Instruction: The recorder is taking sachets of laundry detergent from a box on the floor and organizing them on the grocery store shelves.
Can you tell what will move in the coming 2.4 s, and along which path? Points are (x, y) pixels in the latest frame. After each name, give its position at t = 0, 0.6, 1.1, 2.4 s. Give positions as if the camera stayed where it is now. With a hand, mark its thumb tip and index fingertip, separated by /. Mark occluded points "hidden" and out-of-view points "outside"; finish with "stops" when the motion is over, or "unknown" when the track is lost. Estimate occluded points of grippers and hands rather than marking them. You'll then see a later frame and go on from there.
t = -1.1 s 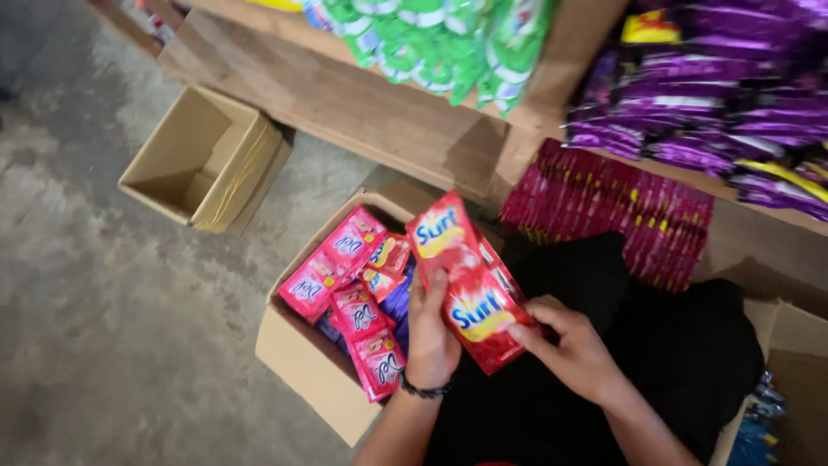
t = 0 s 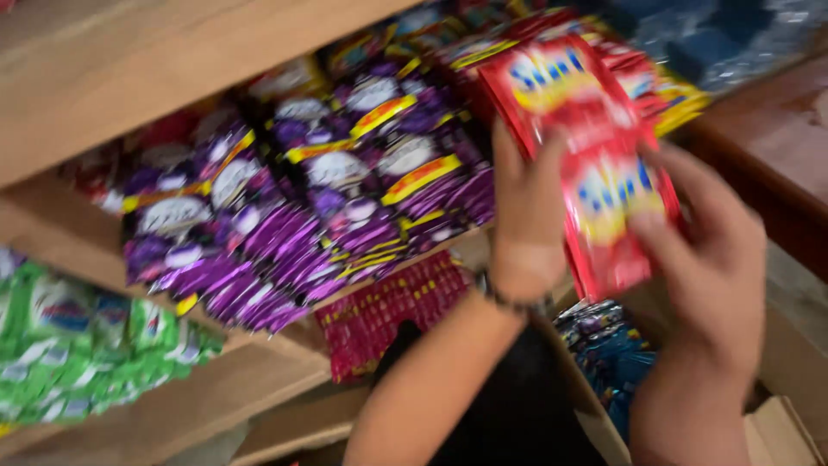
red Surf detergent sachets: (582, 158) (578, 41) (562, 57) hidden
left hand: (552, 134)/(534, 97) (547, 7)/outside (579, 73)/(548, 43) outside
right hand: (628, 220)/(647, 159) (621, 28)/outside (592, 48)/(598, 30) outside/(275, 465)

